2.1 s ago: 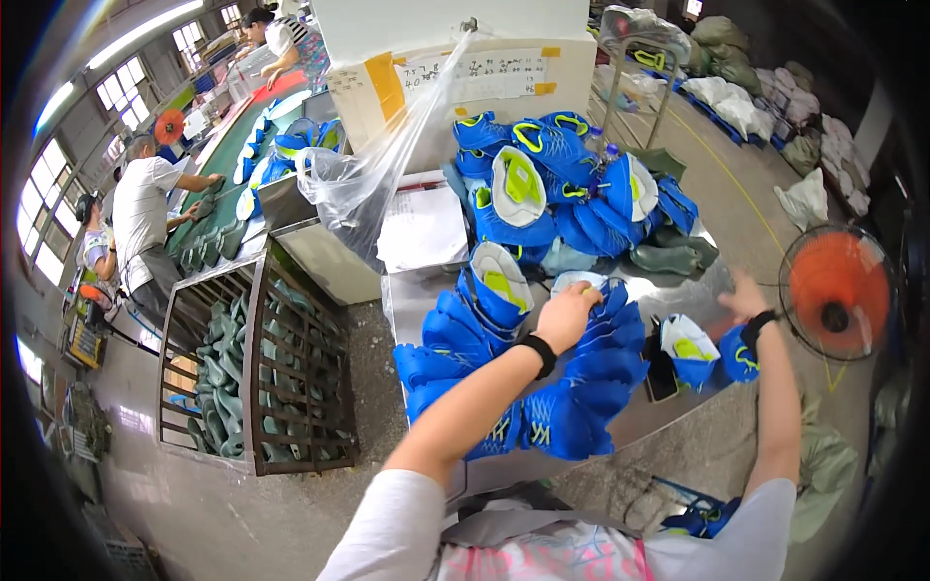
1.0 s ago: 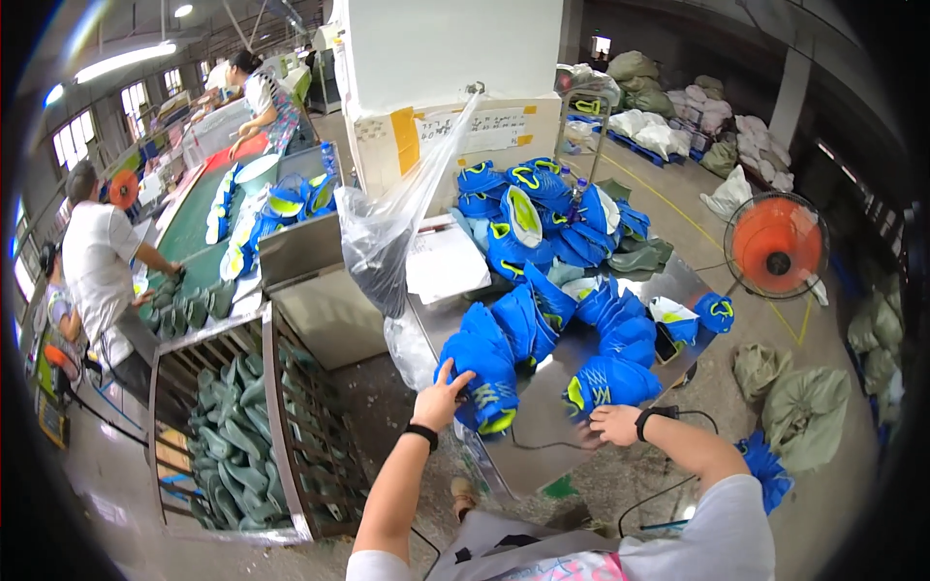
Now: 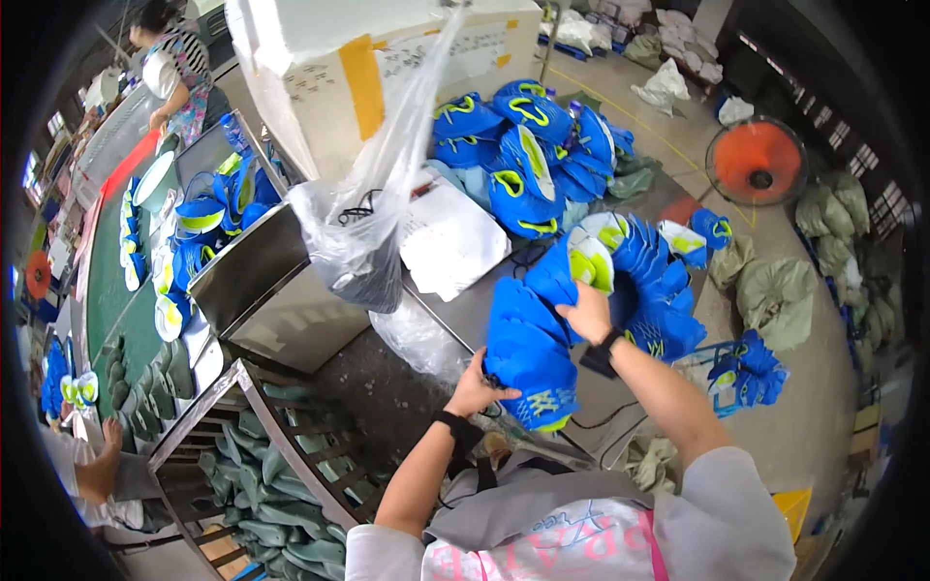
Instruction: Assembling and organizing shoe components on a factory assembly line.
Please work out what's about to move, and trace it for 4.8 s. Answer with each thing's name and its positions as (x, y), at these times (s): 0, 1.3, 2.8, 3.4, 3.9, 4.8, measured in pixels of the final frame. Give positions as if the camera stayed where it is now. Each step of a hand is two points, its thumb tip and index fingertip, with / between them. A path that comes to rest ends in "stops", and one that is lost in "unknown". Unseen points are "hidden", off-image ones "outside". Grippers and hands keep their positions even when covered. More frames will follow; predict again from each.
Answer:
stack of blue shoe uppers: (529, 337) (150, 259) (198, 263) (198, 245) stops
small dark scissors: hidden hidden (214, 369) (238, 312) hidden hidden
left hand: (518, 395)/(489, 348) (147, 294)/(136, 282) (217, 364)/(213, 359) (236, 298)/(268, 306) (376, 206)/(356, 194) (603, 239)/(606, 230)
right hand: (559, 306)/(573, 281) (152, 226)/(159, 211) (189, 247)/(179, 234) (332, 425)/(308, 404) (528, 460)/(520, 433) (614, 402)/(609, 408)

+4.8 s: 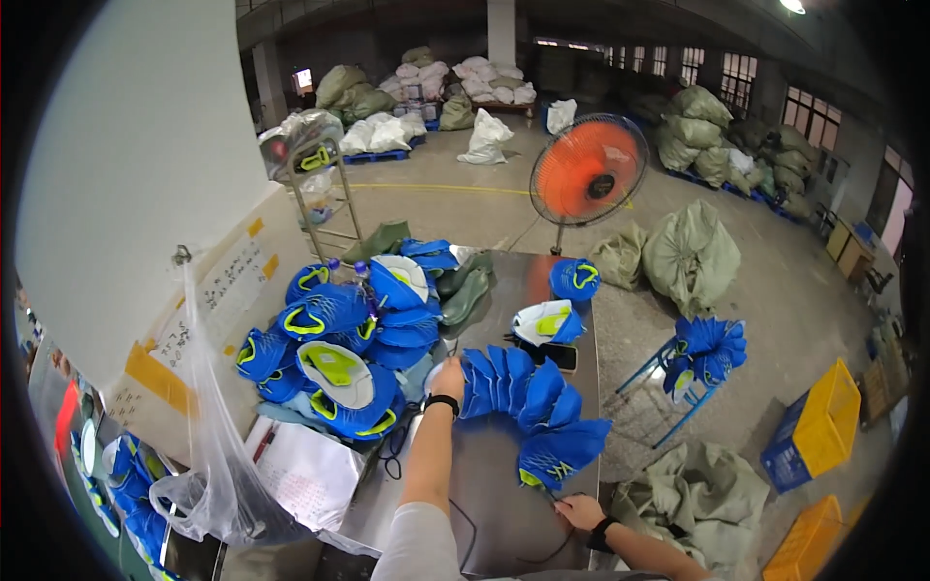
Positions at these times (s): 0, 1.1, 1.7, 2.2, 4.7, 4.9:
stack of blue shoe uppers: (535, 399) (570, 578) hidden hidden hidden hidden
left hand: (454, 372)/(454, 360) outside unknown
right hand: (558, 506)/(559, 509) (639, 448)/(624, 446) unknown

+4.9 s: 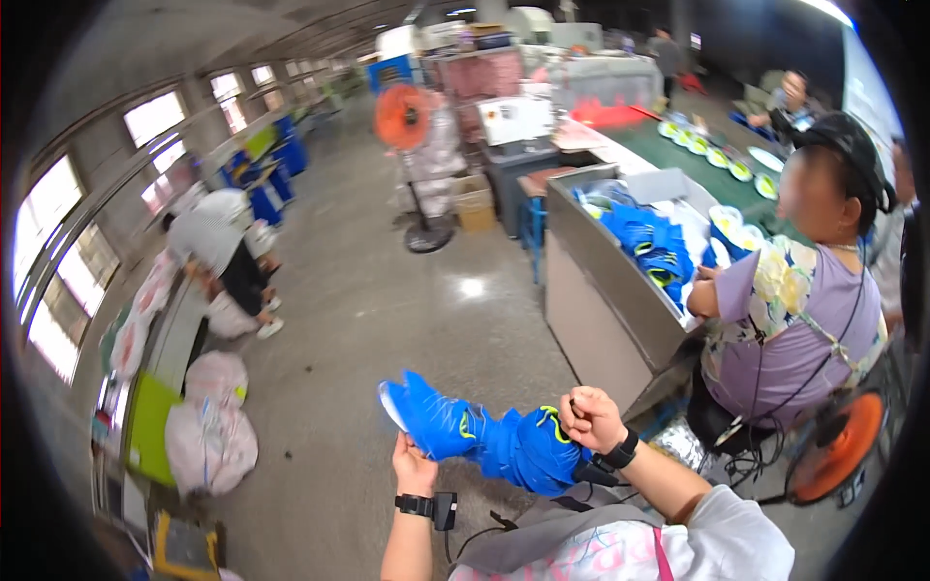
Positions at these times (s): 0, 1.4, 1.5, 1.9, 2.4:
stack of blue shoe uppers: (487, 439) (690, 208) (697, 191) (685, 234) (685, 234)
left hand: (410, 426)/(417, 422) (662, 139)/(662, 147) (661, 132)/(663, 141) (637, 215)/(633, 220) (615, 187)/(611, 190)
right hand: (586, 393)/(587, 414) (744, 182)/(739, 186) (746, 174)/(741, 179) (678, 266)/(687, 274) (670, 268)/(674, 276)

